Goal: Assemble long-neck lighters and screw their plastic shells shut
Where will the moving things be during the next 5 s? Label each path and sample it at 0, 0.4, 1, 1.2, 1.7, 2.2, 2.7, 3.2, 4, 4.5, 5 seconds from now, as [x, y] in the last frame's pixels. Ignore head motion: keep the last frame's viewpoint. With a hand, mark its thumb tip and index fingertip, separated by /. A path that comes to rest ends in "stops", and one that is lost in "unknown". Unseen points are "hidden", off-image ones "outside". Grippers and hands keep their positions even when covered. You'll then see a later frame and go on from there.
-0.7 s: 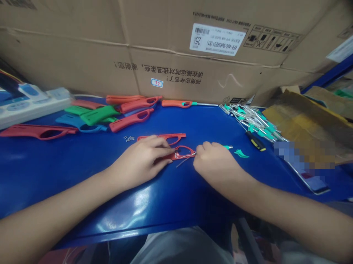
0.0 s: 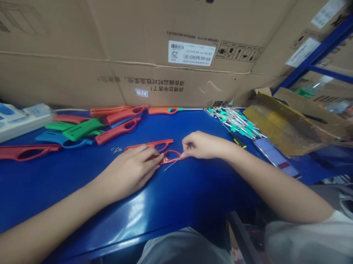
red lighter shell half with wiring: [167, 158] [165, 155] [166, 155] [165, 156] [164, 156] [166, 155] [167, 155] [163, 161] [162, 163] stops
metal lighter neck with teal tip: [186, 157] hidden hidden hidden hidden [200, 152] [200, 152] [200, 152] hidden hidden hidden
teal plastic trigger: [225, 152] [225, 152] [225, 152] [225, 152] [225, 152] [224, 151] [222, 149] [186, 146] [175, 158] [171, 160] [171, 160]
right hand: [182, 157]/[188, 156] [182, 157]/[178, 154] [180, 156]/[178, 155] [181, 157]/[177, 158] [179, 158]/[173, 161] [200, 146]/[197, 147] [224, 153]/[230, 152] [187, 149]/[195, 148] [183, 157]/[180, 159] [183, 159]/[180, 163] [184, 160]/[179, 164]

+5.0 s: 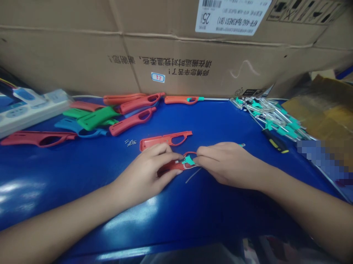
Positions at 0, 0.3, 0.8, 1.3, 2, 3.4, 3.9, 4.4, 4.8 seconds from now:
red lighter shell half with wiring: [178, 164] [178, 163] [182, 162] [185, 161] [184, 161] [183, 162] [184, 161] stops
left hand: [179, 169]/[185, 159] [179, 170]/[186, 155] [180, 172]/[189, 160] [173, 170]/[189, 157] [177, 171]/[191, 159] [179, 173]/[185, 167] [179, 174]/[190, 170] [177, 171]/[193, 167] [178, 172]/[191, 167]
right hand: [205, 161]/[198, 165] [204, 162]/[197, 164] [206, 166]/[196, 165] [217, 165]/[220, 166] [215, 158]/[220, 164] [199, 164]/[199, 166] [200, 164]/[200, 168] [200, 163]/[200, 166] [195, 165]/[200, 164]

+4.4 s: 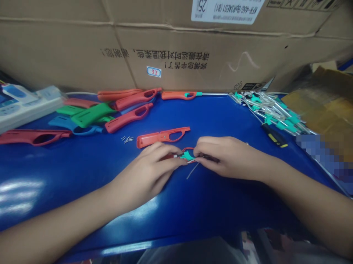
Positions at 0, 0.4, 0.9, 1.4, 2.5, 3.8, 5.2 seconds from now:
left hand: [175, 167]/[190, 163] [176, 168]/[189, 163] [177, 169]/[187, 164] [177, 168]/[187, 163] [177, 169]/[189, 163] [172, 169]/[182, 161] [172, 168]/[172, 168]
right hand: [198, 159]/[198, 162] [193, 161]/[198, 159] [192, 160]/[198, 159] [191, 160]/[199, 159] [193, 157]/[194, 161] [202, 165]/[186, 157] [200, 175]/[181, 162]

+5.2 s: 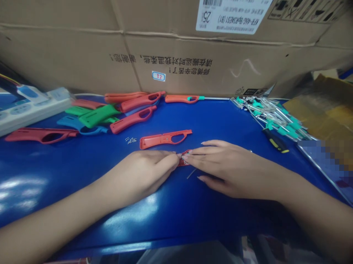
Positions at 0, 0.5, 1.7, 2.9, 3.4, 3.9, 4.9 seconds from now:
clear lighter fuel tank: hidden hidden hidden [272, 100] [186, 162] [175, 150] [167, 151]
left hand: [174, 170]/[174, 169] [172, 168]/[173, 169] [172, 166]/[177, 164] [178, 166]/[184, 162] [185, 171]/[192, 148] [177, 156]/[185, 148] [172, 149]/[179, 150]
right hand: [201, 177]/[183, 164] [204, 165]/[186, 157] [274, 112]/[275, 113] [257, 106]/[262, 104] [191, 170]/[188, 160] [199, 169]/[197, 169] [195, 153]/[198, 153]

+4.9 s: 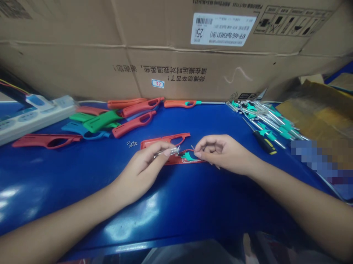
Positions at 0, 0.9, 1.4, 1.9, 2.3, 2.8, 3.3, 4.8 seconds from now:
clear lighter fuel tank: [167, 153] [173, 158] [174, 159] [174, 159] [174, 160] [175, 162] [174, 161] [175, 165]
left hand: [171, 151]/[178, 152] [178, 161]/[181, 153] [181, 163]/[183, 158] [180, 163]/[184, 157] [180, 163]/[184, 158] [180, 166]/[186, 160] [180, 166]/[185, 157] [181, 169]/[188, 159]
right hand: [193, 155]/[196, 154] [191, 160]/[191, 160] [190, 160]/[191, 163] [190, 160]/[191, 162] [190, 160]/[190, 163] [190, 160]/[191, 163] [191, 158]/[191, 160] [190, 161]/[192, 165]

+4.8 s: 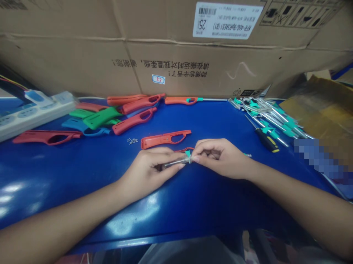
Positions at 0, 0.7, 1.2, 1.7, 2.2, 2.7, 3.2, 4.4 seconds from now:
right hand: [191, 158]/[193, 163] [190, 156]/[194, 155] [190, 160]/[194, 158] [193, 153]/[195, 155] [191, 158]/[195, 157] [191, 156]/[196, 156] [190, 158]/[193, 157] [189, 156]/[195, 159]

